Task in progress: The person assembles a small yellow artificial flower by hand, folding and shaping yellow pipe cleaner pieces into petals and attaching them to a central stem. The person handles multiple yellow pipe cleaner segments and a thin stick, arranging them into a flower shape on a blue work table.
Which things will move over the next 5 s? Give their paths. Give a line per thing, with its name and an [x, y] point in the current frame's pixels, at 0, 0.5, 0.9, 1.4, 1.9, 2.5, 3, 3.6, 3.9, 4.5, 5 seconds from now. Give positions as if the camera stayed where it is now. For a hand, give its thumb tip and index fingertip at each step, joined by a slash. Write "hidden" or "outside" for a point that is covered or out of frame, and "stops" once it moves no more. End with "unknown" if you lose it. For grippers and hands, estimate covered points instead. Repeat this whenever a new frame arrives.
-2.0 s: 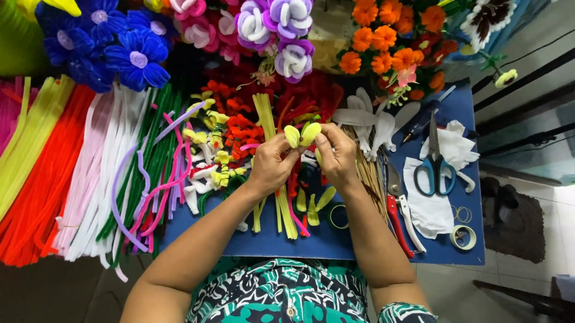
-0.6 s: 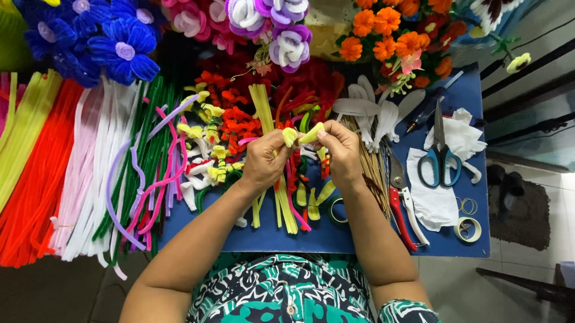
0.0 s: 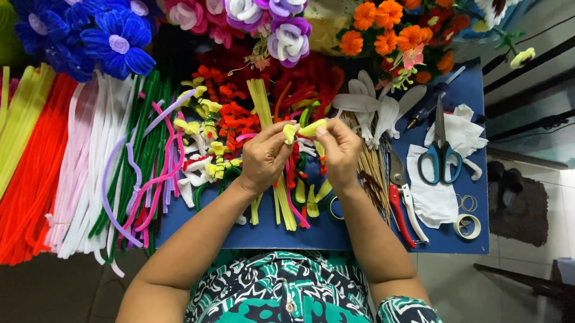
left hand: [292, 137]/[299, 128] [298, 140]/[305, 139] [298, 142]/[303, 136] [291, 136]/[295, 138] [292, 142]/[302, 138] [295, 136]/[302, 135] [293, 137]/[297, 134] [296, 137]/[300, 136] [291, 131]/[295, 127] [294, 139]/[299, 136] [289, 134]/[294, 136]
right hand: [317, 126]/[310, 131] [308, 128]/[303, 134] [306, 130]/[302, 137] [300, 135]/[297, 129] [301, 136]/[303, 140] [309, 133]/[310, 136] [304, 134]/[303, 136] [301, 137]/[296, 146] [295, 141]/[293, 146] [306, 132]/[302, 139] [298, 136]/[297, 137]

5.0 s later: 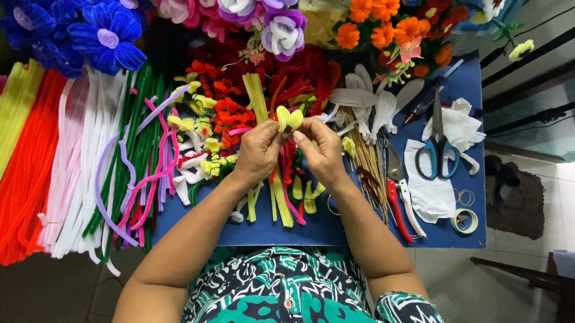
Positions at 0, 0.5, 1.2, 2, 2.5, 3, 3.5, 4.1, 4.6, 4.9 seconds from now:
yellow pipe cleaner flower on thin stem: [289, 119] [294, 123] [290, 121] [290, 127] [273, 113] [278, 117] [284, 118] [270, 110] stops
yellow pipe cleaner petal: [318, 189] [318, 189] [318, 189] [318, 189] [318, 189] [318, 189] [318, 189] [318, 189] [321, 185] [320, 176]
small yellow flower with orange center: [349, 146] [349, 146] [349, 146] [349, 146] [349, 146] [346, 143] [314, 142] [356, 124] [345, 146] [345, 146]
left hand: [286, 129]/[292, 131] [287, 129]/[290, 124] [285, 129]/[292, 125] [284, 132]/[289, 137] [273, 120]/[283, 125] [280, 126]/[289, 133] [290, 133]/[301, 133] [275, 123]/[288, 127] stops
right hand: [296, 131]/[294, 132] [295, 133]/[296, 140] [303, 129]/[298, 136] [292, 137]/[294, 134] [363, 137]/[363, 134] [352, 153]/[354, 148] [318, 147]/[320, 151] [358, 133]/[358, 136] [326, 182]/[332, 169] [332, 171]/[334, 167]

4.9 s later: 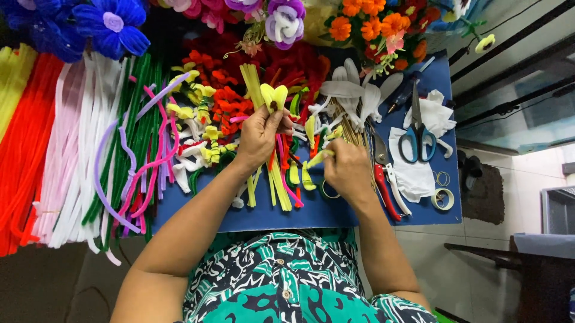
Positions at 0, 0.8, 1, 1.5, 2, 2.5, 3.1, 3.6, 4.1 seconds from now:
yellow pipe cleaner flower on thin stem: [274, 98] [291, 110] [292, 112] [296, 115] [301, 118] [298, 119] [300, 121] [302, 127] [301, 132]
yellow pipe cleaner petal: [317, 159] [296, 125] [295, 125] [295, 127] [298, 136] hidden hidden [301, 139] [300, 145]
left hand: [280, 110]/[290, 114] [291, 124]/[304, 123] [290, 127]/[304, 126] [297, 135]/[303, 136] [295, 134]/[297, 134] [296, 138]/[297, 135] [298, 137]/[299, 137] [295, 135]/[297, 135] [299, 139]/[310, 127]
right hand: [326, 157]/[328, 152] [306, 115]/[303, 117] [302, 119]/[303, 120] [303, 120]/[301, 123] [300, 135]/[296, 132] [296, 142]/[291, 135] [300, 143]/[300, 132] [314, 137]/[315, 130] [308, 141]/[304, 143]

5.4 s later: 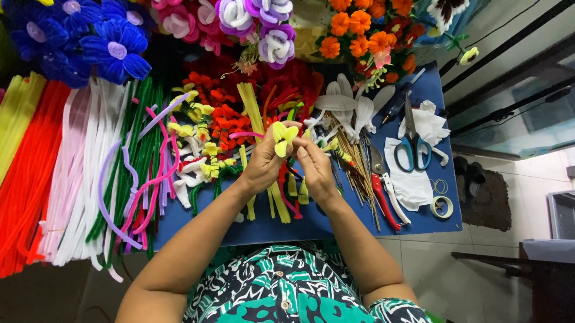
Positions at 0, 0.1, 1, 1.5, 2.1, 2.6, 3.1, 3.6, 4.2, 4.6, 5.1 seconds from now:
yellow pipe cleaner flower on thin stem: [284, 138] [283, 138] [289, 145] [291, 145] [289, 144] [288, 145] [287, 144] [290, 148] [292, 136] [288, 119] [284, 125]
yellow pipe cleaner petal: [281, 149] [279, 149] [281, 152] [283, 153] [285, 155] [285, 154] [285, 152] [289, 160] [289, 146] [289, 130] hidden
left hand: [291, 142]/[307, 136] [295, 146]/[310, 138] [302, 155]/[310, 143] [300, 153]/[291, 159] [287, 142]/[287, 142] [284, 141]/[286, 140] [284, 142]/[283, 143] [296, 147]/[290, 154] [293, 136]/[284, 143] [285, 126]/[275, 131] [283, 130]/[274, 135]
right hand: [300, 146]/[288, 139] [300, 147]/[287, 143] [299, 159]/[293, 155] [296, 152]/[289, 142] [294, 158]/[287, 171] [284, 159]/[280, 174] [283, 157]/[277, 171] [303, 146]/[298, 161] [303, 134]/[300, 141] [298, 119]/[295, 116] [285, 132]/[292, 127]

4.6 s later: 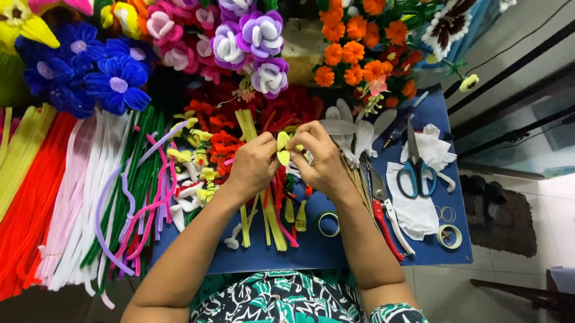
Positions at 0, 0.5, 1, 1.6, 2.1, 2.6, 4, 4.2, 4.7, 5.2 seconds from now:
yellow pipe cleaner flower on thin stem: [284, 147] [281, 151] [281, 153] [283, 156] [280, 154] [281, 158] [291, 183] [292, 185] [290, 173] [293, 181]
left hand: [282, 152]/[272, 157] [281, 155]/[272, 160] [278, 160]/[273, 160] [276, 161]/[275, 162] [278, 152]/[270, 162] [283, 156]/[273, 164] [300, 189]/[295, 195] [302, 193]/[295, 196] [293, 177]/[281, 182] [299, 185]/[288, 192]
right hand: [292, 148]/[289, 146] [281, 159]/[287, 155] [285, 161]/[289, 160] [288, 156]/[290, 159] [299, 146]/[294, 141] [291, 153]/[290, 166] [292, 170]/[290, 176] [291, 170]/[293, 180] [296, 157]/[287, 162] [291, 167]/[293, 175]

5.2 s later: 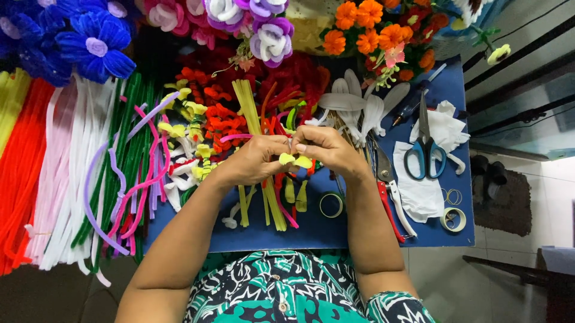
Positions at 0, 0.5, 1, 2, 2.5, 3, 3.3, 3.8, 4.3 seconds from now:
yellow pipe cleaner flower on thin stem: [295, 160] [295, 158] [287, 139] [275, 122] [279, 127] [277, 126] [269, 120] [259, 148] [262, 190]
green floral tape roll: [332, 205] [332, 205] [332, 205] [332, 205] [332, 205] [332, 205] [332, 205] [334, 214] [320, 207]
left hand: [301, 164]/[290, 171] [291, 156]/[282, 159] [281, 142]/[277, 144] [287, 128]/[287, 126] [287, 137]/[291, 130] [285, 136]/[288, 134] [278, 128]/[278, 130] [274, 158]/[282, 152] [278, 200]/[280, 198]
right hand: [293, 144]/[295, 153] [290, 144]/[294, 152] [299, 131]/[296, 139] [288, 131]/[282, 134] [287, 132]/[284, 141] [286, 133]/[284, 141] [308, 132]/[298, 120] [332, 206]/[332, 190] [317, 202]/[320, 204]

